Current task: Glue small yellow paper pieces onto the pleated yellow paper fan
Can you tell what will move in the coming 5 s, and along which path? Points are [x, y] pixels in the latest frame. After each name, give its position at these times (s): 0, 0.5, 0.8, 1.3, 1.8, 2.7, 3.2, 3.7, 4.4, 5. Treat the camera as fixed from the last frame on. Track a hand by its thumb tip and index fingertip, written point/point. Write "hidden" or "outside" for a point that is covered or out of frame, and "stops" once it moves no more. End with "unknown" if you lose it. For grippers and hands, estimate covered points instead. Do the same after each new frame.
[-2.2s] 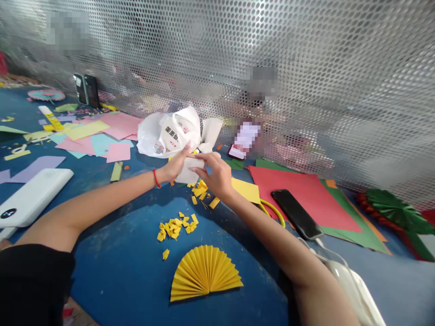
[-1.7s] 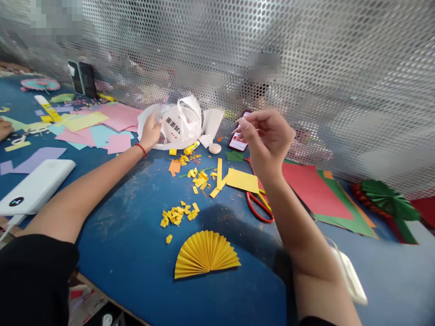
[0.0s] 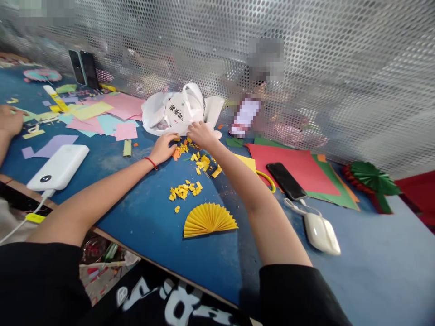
yellow glue stick: [218, 135] [235, 137] [240, 156] [226, 233] [227, 213] [238, 194] [245, 195] [246, 200] stops
pleated yellow paper fan: [209, 220] [209, 220] [209, 220] [201, 222] [219, 194] [225, 184] stops
small folded yellow paper piece: hidden hidden hidden hidden [190, 180] [221, 222] [220, 210] [216, 217] stops
left hand: [176, 146]/[182, 141] [178, 142]/[182, 138] [184, 149]/[187, 147] [194, 179]/[199, 174] [191, 181]/[189, 180] [224, 223]/[227, 224] [217, 222]/[230, 217] [216, 218]/[218, 221] [217, 219]/[218, 220] [214, 219]/[214, 222]
right hand: [192, 135]/[189, 138] [233, 125]/[232, 133] [234, 144]/[234, 150] [214, 234]/[205, 231] [220, 208]/[218, 210] [230, 191]/[224, 188] [234, 190]/[229, 183] [233, 195]/[232, 188] [227, 201]/[229, 188] [226, 205]/[229, 187]

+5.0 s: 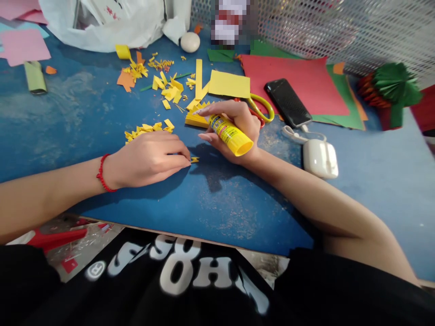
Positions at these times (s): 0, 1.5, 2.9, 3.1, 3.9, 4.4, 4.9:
yellow glue stick: [230, 135] [205, 132] [209, 131] [225, 110] outside [170, 25] [179, 37]
left hand: [185, 164]/[188, 168] [189, 166]/[192, 160] [187, 166]/[190, 162] [187, 164]/[190, 162] [198, 239]/[229, 236] [199, 226]/[223, 224] [199, 237]/[227, 239]
right hand: [199, 142]/[203, 114] [186, 148]/[194, 140] [190, 143]/[196, 139] [218, 104]/[212, 113] [156, 5]/[169, 4] [163, 32]/[167, 31] [173, 46]/[179, 43]

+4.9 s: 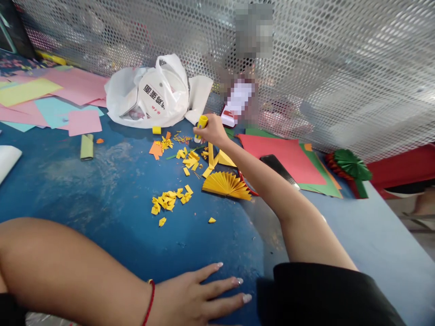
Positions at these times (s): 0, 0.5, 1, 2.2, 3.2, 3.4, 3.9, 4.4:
yellow glue stick: [201, 126] [196, 121] [195, 119] [202, 127] [214, 122] [230, 111] [229, 121] [225, 130]
left hand: outside [218, 316]/outside [218, 307]/[242, 308] [219, 307]/[244, 305] [216, 316]/[242, 307] [217, 316]/[241, 303] [219, 318]/[243, 304] outside
right hand: [195, 129]/[201, 130] [190, 124]/[197, 125] [189, 122]/[195, 123] [194, 129]/[202, 131] [203, 123]/[212, 127] [223, 101]/[226, 114] [225, 106]/[227, 110] [222, 101]/[218, 112]

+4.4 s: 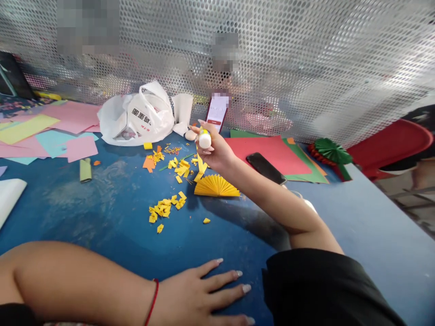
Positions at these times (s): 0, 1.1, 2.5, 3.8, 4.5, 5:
yellow glue stick: [205, 139] [223, 211] [218, 215] [219, 215] [216, 216] [238, 205]
small folded yellow paper piece: [207, 221] [208, 222] hidden hidden hidden [215, 216]
left hand: outside/[253, 321] [200, 234]/[206, 224] [198, 237]/[197, 230] [194, 240]/[196, 241] [194, 240]/[194, 247] [196, 240]/[211, 238]
right hand: [198, 116]/[196, 125] [213, 222]/[212, 215] [206, 226]/[207, 218] [208, 228]/[207, 216] [206, 229]/[204, 218] [233, 209]/[224, 202]

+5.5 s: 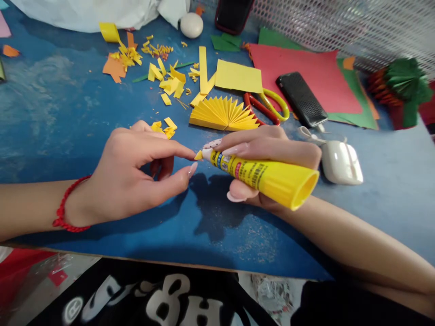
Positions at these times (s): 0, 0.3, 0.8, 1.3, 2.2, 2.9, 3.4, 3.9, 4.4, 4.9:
yellow glue stick: [262, 157] [254, 182] [255, 168] [270, 138] [264, 141] [254, 150] [249, 145] [228, 147] [218, 149] [237, 142]
small folded yellow paper piece: [198, 156] [195, 157] [195, 155] [203, 164] [203, 165] [203, 165] [203, 165] [201, 168] [202, 169] [204, 170]
left hand: [195, 161]/[208, 170] [190, 157]/[209, 165] [190, 153]/[197, 166] [190, 166]/[198, 168] [183, 194]/[185, 176] [192, 262]/[171, 212] [199, 225]/[184, 227] [185, 186]/[192, 174] [181, 188]/[194, 181] [188, 189]/[181, 180]

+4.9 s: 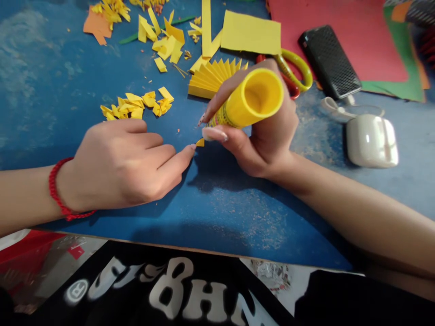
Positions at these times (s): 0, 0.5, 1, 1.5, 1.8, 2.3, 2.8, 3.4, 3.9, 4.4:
yellow glue stick: [243, 104] [219, 118] [219, 112] [312, 78] [318, 76] [317, 79] [321, 76] hidden hidden hidden
small folded yellow paper piece: [200, 143] [202, 142] [203, 141] [205, 140] [206, 138] [206, 141] [212, 125] hidden hidden hidden
left hand: [184, 168]/[178, 161] [190, 161]/[167, 174] [190, 161]/[166, 169] [194, 147]/[196, 143] [193, 146]/[191, 145] [194, 145]/[191, 148] [202, 128]/[196, 133] unknown
right hand: [203, 133]/[206, 122] [187, 144]/[195, 129] [192, 139]/[199, 130] [290, 93]/[256, 95] [312, 75]/[263, 92] [304, 83]/[263, 93] [308, 74]/[270, 86] unknown

